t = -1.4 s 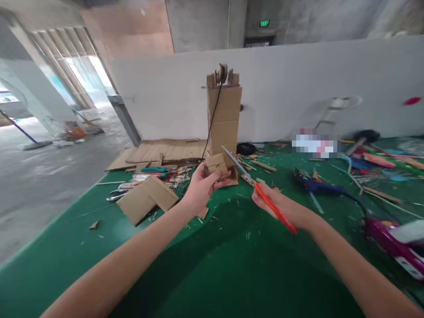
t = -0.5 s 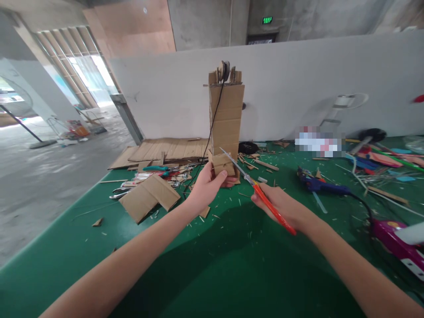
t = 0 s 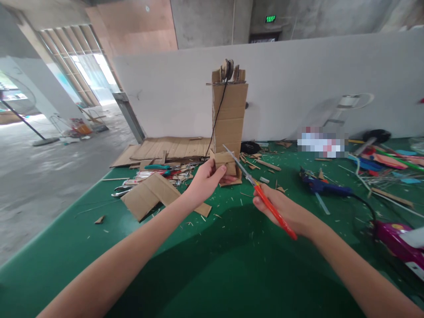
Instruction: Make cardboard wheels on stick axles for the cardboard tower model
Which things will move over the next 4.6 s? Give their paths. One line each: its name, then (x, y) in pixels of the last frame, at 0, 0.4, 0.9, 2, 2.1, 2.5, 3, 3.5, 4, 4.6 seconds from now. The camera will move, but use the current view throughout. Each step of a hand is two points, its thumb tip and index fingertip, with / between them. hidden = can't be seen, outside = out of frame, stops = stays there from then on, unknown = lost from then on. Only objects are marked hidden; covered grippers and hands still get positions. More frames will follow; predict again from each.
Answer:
red-handled scissors: (257, 187) (257, 188) (261, 185) (260, 188) (259, 188) (266, 181) (260, 187) stops
left hand: (227, 166)/(229, 165) (228, 166)/(229, 166) (225, 166)/(224, 161) (227, 169)/(231, 163) (226, 168)/(231, 162) (222, 165)/(220, 159) (221, 162)/(220, 155) (224, 165)/(224, 162) (224, 162)/(224, 161) (219, 158)/(219, 162)
right hand: (253, 198)/(260, 204) (252, 196)/(257, 200) (255, 197)/(259, 198) (253, 197)/(263, 203) (253, 197)/(265, 205) (257, 190)/(268, 198) (255, 199)/(257, 201) (252, 197)/(261, 203) (251, 196)/(264, 204) (254, 199)/(257, 202)

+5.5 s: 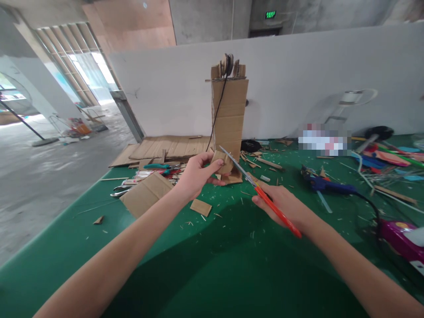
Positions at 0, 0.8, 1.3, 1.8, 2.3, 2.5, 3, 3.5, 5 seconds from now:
left hand: (226, 161)/(225, 162) (217, 156)/(214, 153) (220, 161)/(218, 149) (218, 159)/(216, 149) (221, 160)/(218, 150) (224, 163)/(219, 150) (222, 162)/(218, 150) (224, 163)/(219, 150) (230, 163)/(224, 164)
right hand: (252, 196)/(264, 204) (254, 195)/(261, 201) (253, 196)/(255, 198) (251, 196)/(256, 199) (249, 195)/(258, 198) (250, 196)/(259, 187) (248, 195)/(252, 184) (252, 198)/(252, 191) (253, 196)/(256, 195)

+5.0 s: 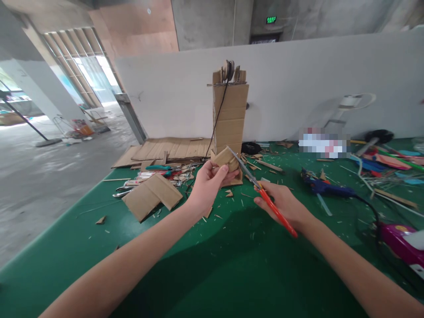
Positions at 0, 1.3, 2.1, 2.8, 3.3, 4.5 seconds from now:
left hand: (230, 165)/(225, 166) (229, 166)/(229, 162) (225, 165)/(224, 162) (229, 167)/(228, 164) (228, 166)/(229, 162) (231, 165)/(233, 160)
right hand: (253, 198)/(256, 197) (259, 201)/(254, 193) (256, 196)/(261, 202) (253, 196)/(264, 192) (254, 194)/(256, 193) (250, 199)/(252, 197)

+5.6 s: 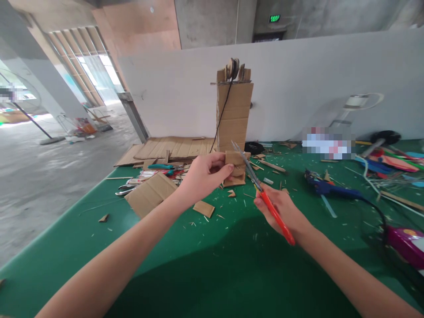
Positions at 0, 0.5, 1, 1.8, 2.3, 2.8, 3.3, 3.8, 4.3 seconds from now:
red-handled scissors: (262, 192) (262, 192) (267, 185) (262, 190) (262, 191) (261, 192) (266, 187) (260, 191) (263, 191)
left hand: (233, 167)/(239, 164) (234, 166)/(234, 172) (227, 164)/(233, 160) (234, 167)/(232, 165) (233, 167)/(232, 166) (230, 166)/(230, 166) (230, 166)/(230, 167) (228, 167)/(227, 159) (233, 170)/(227, 165)
right hand: (252, 197)/(259, 204) (253, 198)/(268, 211) (259, 194)/(259, 200) (255, 200)/(256, 198) (254, 198)/(265, 205) (254, 199)/(271, 210) (256, 195)/(270, 208) (255, 201)/(260, 202) (255, 197)/(266, 205)

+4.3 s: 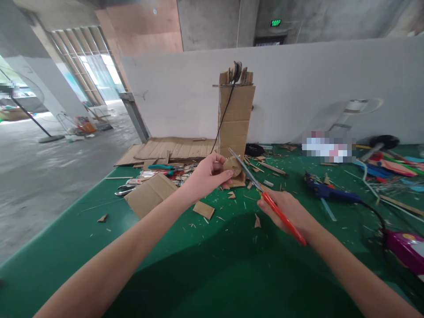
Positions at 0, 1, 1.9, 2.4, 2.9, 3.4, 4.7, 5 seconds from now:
left hand: (235, 172)/(229, 167) (228, 161)/(227, 153) (231, 166)/(231, 158) (232, 168)/(233, 160) (234, 168)/(235, 161) (229, 164)/(222, 158) (233, 169)/(228, 160) (232, 167)/(227, 158)
right hand: (256, 199)/(267, 207) (257, 201)/(255, 200) (257, 203)/(254, 201) (256, 200)/(266, 208) (255, 197)/(272, 208) (258, 199)/(258, 204) (255, 200)/(267, 206) (255, 201)/(265, 206)

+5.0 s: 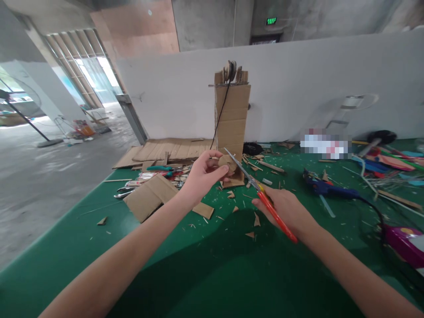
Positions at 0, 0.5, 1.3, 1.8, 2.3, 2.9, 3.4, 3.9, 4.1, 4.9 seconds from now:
red-handled scissors: (260, 193) (260, 193) (262, 192) (268, 184) (270, 184) (269, 180) (268, 185) (260, 192) stops
cardboard wheel piece on stick axle: (227, 165) (228, 166) (226, 163) (224, 162) (230, 162) (228, 158) (223, 157) (227, 163) (227, 163) (230, 165)
left hand: (229, 167)/(224, 158) (231, 168)/(225, 160) (228, 168)/(219, 161) (228, 166)/(225, 155) (226, 165)/(229, 154) (232, 170)/(225, 152) (227, 168)/(218, 147) (233, 174)/(223, 157) (234, 174)/(222, 157) (229, 168)/(225, 159)
right hand: (253, 200)/(264, 205) (255, 204)/(260, 207) (254, 203)/(263, 201) (259, 192)/(257, 200) (260, 188)/(260, 198) (260, 188)/(275, 197) (260, 195)/(259, 196) (254, 199)/(255, 202) (254, 200)/(256, 202) (255, 200)/(266, 203)

